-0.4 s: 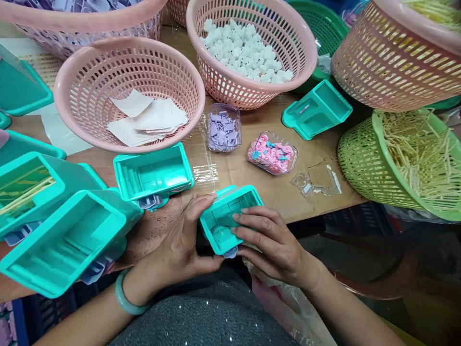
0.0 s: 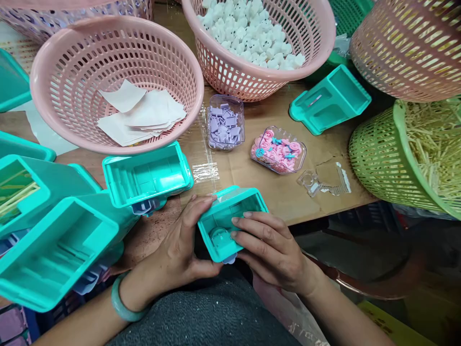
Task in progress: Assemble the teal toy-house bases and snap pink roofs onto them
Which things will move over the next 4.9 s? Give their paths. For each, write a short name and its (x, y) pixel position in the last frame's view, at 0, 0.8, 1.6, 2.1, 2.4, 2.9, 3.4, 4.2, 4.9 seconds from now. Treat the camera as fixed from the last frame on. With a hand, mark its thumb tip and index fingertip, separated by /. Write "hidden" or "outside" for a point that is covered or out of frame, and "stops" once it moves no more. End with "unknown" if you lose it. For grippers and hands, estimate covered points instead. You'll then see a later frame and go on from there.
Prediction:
teal toy-house base: (232, 223) (232, 220) (228, 227) (227, 228) (232, 229) (232, 224) (229, 224) (226, 222) (218, 243)
left hand: (222, 259)/(213, 201) (224, 257)/(204, 195) (229, 259)/(211, 198) (211, 253)/(204, 206) (211, 259)/(206, 210) (211, 263)/(204, 201) (209, 262)/(204, 201) (210, 257)/(203, 200) (208, 256)/(206, 206)
right hand: (240, 249)/(232, 236) (228, 260)/(244, 218) (227, 242)/(252, 185) (224, 263)/(222, 253) (225, 259)/(220, 250) (222, 255)/(219, 248) (226, 255)/(213, 248) (218, 255)/(205, 246) (218, 241)/(236, 192)

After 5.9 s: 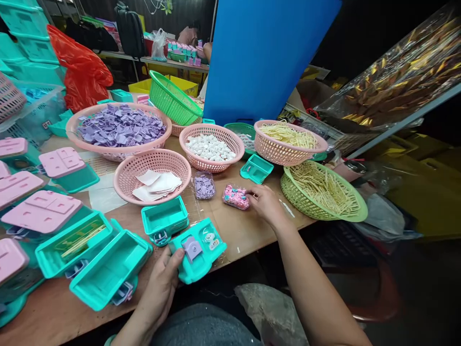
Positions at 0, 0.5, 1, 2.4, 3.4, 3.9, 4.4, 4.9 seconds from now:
teal toy-house base: (198, 250) (200, 250) (192, 254) (197, 254) (206, 255) (210, 256) (207, 252) (208, 251)
small blue plastic knob: hidden (232, 223) (229, 227) (213, 261) hidden hidden hidden hidden
left hand: (183, 245)/(188, 234) (182, 245)/(188, 235) (173, 252)/(181, 240) (199, 261)/(190, 243) (208, 295)/(190, 236) (206, 296)/(192, 238) (206, 297)/(193, 235) (202, 299)/(190, 239)
right hand: (249, 194)/(244, 195) (235, 222)/(234, 223) (232, 224)/(228, 223) (218, 262)/(215, 265) (207, 289)/(202, 270) (207, 291)/(200, 275) (205, 286)/(197, 272) (204, 275)/(200, 272)

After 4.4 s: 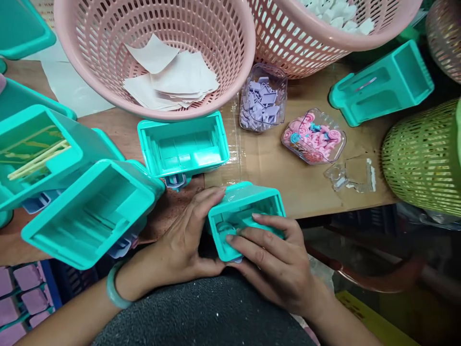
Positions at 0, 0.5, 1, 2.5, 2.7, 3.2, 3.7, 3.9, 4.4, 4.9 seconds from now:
teal toy-house base: (246, 219) (245, 216) (245, 217) (242, 218) (242, 218) (241, 228) (263, 207) (267, 202) (279, 189) (279, 189)
small blue plastic knob: hidden hidden hidden hidden hidden (222, 207) (241, 216) (243, 212) (247, 202) (247, 202)
left hand: (230, 263)/(229, 193) (222, 257)/(221, 195) (232, 260)/(224, 195) (228, 249)/(220, 185) (230, 250)/(219, 185) (229, 259)/(220, 185) (244, 238)/(233, 173) (254, 237)/(235, 170) unknown
right hand: (233, 257)/(225, 242) (236, 250)/(229, 241) (233, 251)/(226, 241) (227, 251)/(223, 237) (227, 247)/(221, 237) (268, 224)/(272, 180) (276, 228)/(319, 208) (264, 231)/(299, 225) (265, 220)/(321, 201) (266, 205)/(341, 177)

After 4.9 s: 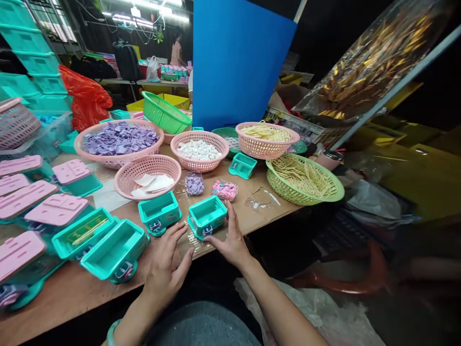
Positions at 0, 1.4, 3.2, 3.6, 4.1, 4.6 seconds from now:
teal toy-house base: (243, 165) (253, 169) (177, 235) (169, 227) (188, 241) (179, 259)
small white animal figure: hidden hidden hidden (203, 153) (200, 231) (198, 252)
left hand: (189, 249)/(190, 230) (224, 244)/(222, 218) (149, 217)/(159, 209) (142, 213)/(154, 207) (171, 227)/(174, 218) (166, 237)/(172, 228)
right hand: (212, 229)/(229, 201) (265, 173)/(260, 166) (196, 158)/(198, 155) (193, 151)/(196, 151) (206, 234)/(198, 233) (277, 201)/(273, 202)

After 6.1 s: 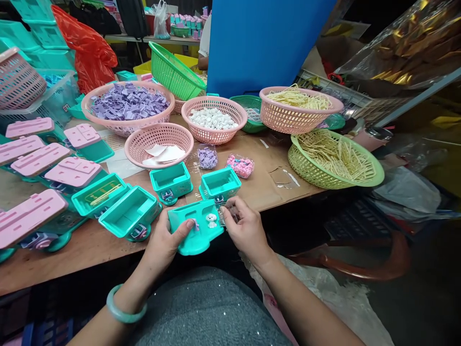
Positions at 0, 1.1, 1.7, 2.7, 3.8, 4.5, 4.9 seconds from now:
teal toy-house base: (196, 226) (194, 236) (185, 223) (111, 174) (108, 166) (133, 255) (170, 258)
small white animal figure: (212, 220) (205, 233) (196, 220) (124, 160) (122, 157) (156, 246) (185, 248)
clear plastic window cover: (223, 214) (206, 234) (197, 222) (130, 163) (126, 160) (156, 252) (187, 249)
purple plastic door piece: hidden hidden hidden hidden (104, 114) (191, 216) (185, 204)
left hand: (193, 216)/(184, 208) (198, 236)/(172, 205) (190, 227)/(170, 201) (55, 164)/(85, 157) (66, 162)/(89, 162) (86, 229)/(137, 212) (154, 248)/(160, 229)
right hand: (221, 207)/(224, 214) (201, 225)/(206, 207) (194, 222)/(198, 197) (123, 146)/(124, 146) (96, 114)/(99, 111) (189, 229)/(182, 234) (200, 213)/(189, 202)

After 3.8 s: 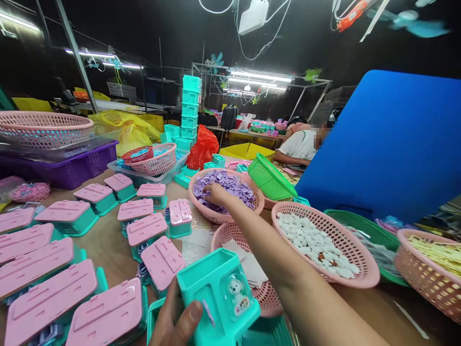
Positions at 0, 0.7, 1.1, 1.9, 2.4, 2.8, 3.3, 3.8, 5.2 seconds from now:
teal toy-house base: (218, 298) hidden outside outside outside outside outside outside outside
small white animal figure: (236, 292) hidden outside outside hidden hidden hidden hidden hidden
clear plastic window cover: (236, 295) hidden outside outside hidden hidden hidden hidden hidden
purple plastic door piece: (206, 191) outside outside outside outside outside outside outside outside
left hand: (193, 292)/(190, 259) outside outside outside outside outside outside outside outside
right hand: (202, 191)/(203, 187) outside outside outside unknown

